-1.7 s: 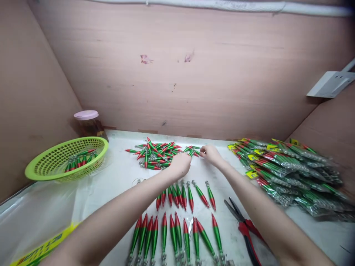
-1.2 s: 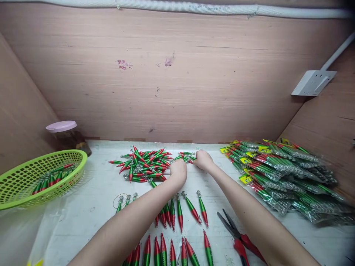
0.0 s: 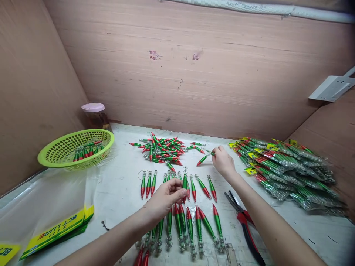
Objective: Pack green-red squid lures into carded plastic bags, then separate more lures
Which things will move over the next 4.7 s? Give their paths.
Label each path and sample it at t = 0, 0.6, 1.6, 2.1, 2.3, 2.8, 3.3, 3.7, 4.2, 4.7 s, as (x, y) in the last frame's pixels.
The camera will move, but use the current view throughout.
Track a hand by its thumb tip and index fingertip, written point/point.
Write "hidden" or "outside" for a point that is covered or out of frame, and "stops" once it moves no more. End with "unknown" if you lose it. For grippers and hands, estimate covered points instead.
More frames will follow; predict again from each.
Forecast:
green-red squid lure: (185, 185) (169, 199) (177, 215) (178, 217) (178, 216) (178, 215) (178, 217) (176, 215) (137, 185) (139, 226)
green-red squid lure: hidden hidden (186, 214) (187, 218) (186, 217) (187, 218) (186, 219) (186, 220) (233, 207) (222, 224)
left hand: (190, 190)/(184, 187) (174, 204)/(173, 203) (179, 228)/(178, 219) (182, 230)/(177, 221) (181, 229)/(179, 223) (180, 225)/(186, 215) (180, 228)/(181, 221) (180, 227)/(174, 219) (140, 195)/(135, 183) (138, 232)/(134, 223)
right hand: (216, 156)/(213, 155) (219, 163)/(222, 163) (182, 224)/(182, 222) (184, 227)/(184, 223) (184, 229)/(184, 225) (185, 226)/(182, 220) (183, 230)/(183, 227) (183, 230)/(185, 225) (227, 215)/(231, 208) (228, 230)/(225, 225)

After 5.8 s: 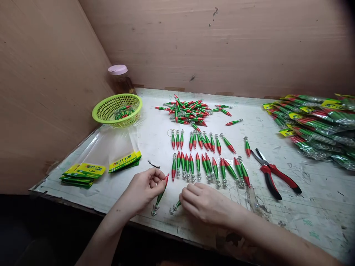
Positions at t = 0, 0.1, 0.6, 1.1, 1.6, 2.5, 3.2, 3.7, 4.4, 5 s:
green-red squid lure: (234, 123) (234, 123) (234, 123) (234, 123) (234, 123) (230, 121) (288, 143) (306, 147) (304, 146) (279, 164)
green-red squid lure: (161, 194) (166, 189) (208, 171) (194, 164) (168, 168) (167, 164) stops
green-red squid lure: (179, 203) (194, 189) (226, 172) (235, 170) (250, 172) (245, 168) stops
green-red squid lure: hidden hidden hidden hidden hidden (216, 107) (216, 107) (222, 106) (231, 104) (256, 166)
left hand: (170, 183)/(166, 183) (175, 174)/(174, 174) (212, 160)/(209, 160) (199, 154)/(194, 152) (175, 156)/(171, 156) (170, 153)/(169, 151) (219, 126)/(221, 122) (232, 115)/(230, 112) (236, 105)/(240, 104) (267, 163)/(260, 157)
right hand: (186, 202)/(186, 202) (201, 185)/(193, 184) (231, 175)/(228, 170) (241, 172)/(233, 165) (258, 173)/(244, 168) (233, 120)/(230, 123) (303, 140)/(304, 143) (326, 142)/(318, 144) (323, 143)/(315, 145) (284, 157)/(276, 155)

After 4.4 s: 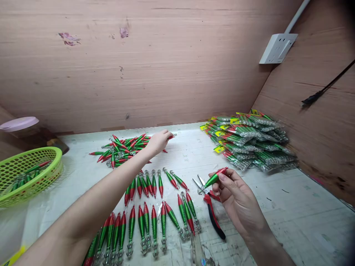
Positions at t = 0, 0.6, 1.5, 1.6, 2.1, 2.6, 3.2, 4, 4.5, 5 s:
green-red squid lure: (214, 178) (184, 220) (162, 229) (162, 229) (162, 228) (161, 229) (163, 228) (173, 212) (189, 193) (186, 196)
green-red squid lure: (168, 137) (179, 220) (170, 226) (170, 226) (169, 226) (170, 226) (170, 226) (177, 197) (184, 186) (169, 186)
left hand: (169, 139)/(173, 137) (180, 220)/(180, 206) (170, 222)/(171, 211) (170, 223)/(170, 211) (169, 223)/(168, 212) (171, 224)/(175, 209) (171, 224)/(174, 209) (180, 196)/(178, 178) (186, 183)/(187, 170) (168, 178)/(165, 175)
right hand: (221, 175)/(223, 173) (195, 203)/(193, 200) (182, 210)/(182, 209) (181, 211)/(181, 209) (181, 211)/(180, 211) (183, 210)/(183, 209) (182, 211)/(183, 208) (186, 205)/(185, 202) (201, 187)/(201, 185) (200, 189)/(201, 187)

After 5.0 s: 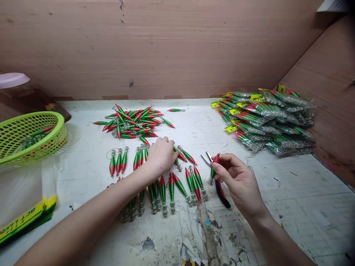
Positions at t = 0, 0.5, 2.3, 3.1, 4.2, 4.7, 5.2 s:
green-red squid lure: (168, 123) (168, 123) (168, 123) (163, 122) (125, 215) (124, 211) (131, 210)
left hand: (176, 152)/(173, 149) (174, 165)/(176, 158) (132, 253)/(140, 248) (122, 244)/(127, 247) (111, 216)/(118, 209) (106, 213)/(117, 201) (108, 220)/(118, 210)
right hand: (214, 164)/(215, 163) (209, 162)/(210, 159) (173, 137)/(172, 134) (156, 122)/(160, 128) (113, 238)/(123, 230) (117, 232)/(121, 230) (136, 218)/(128, 208)

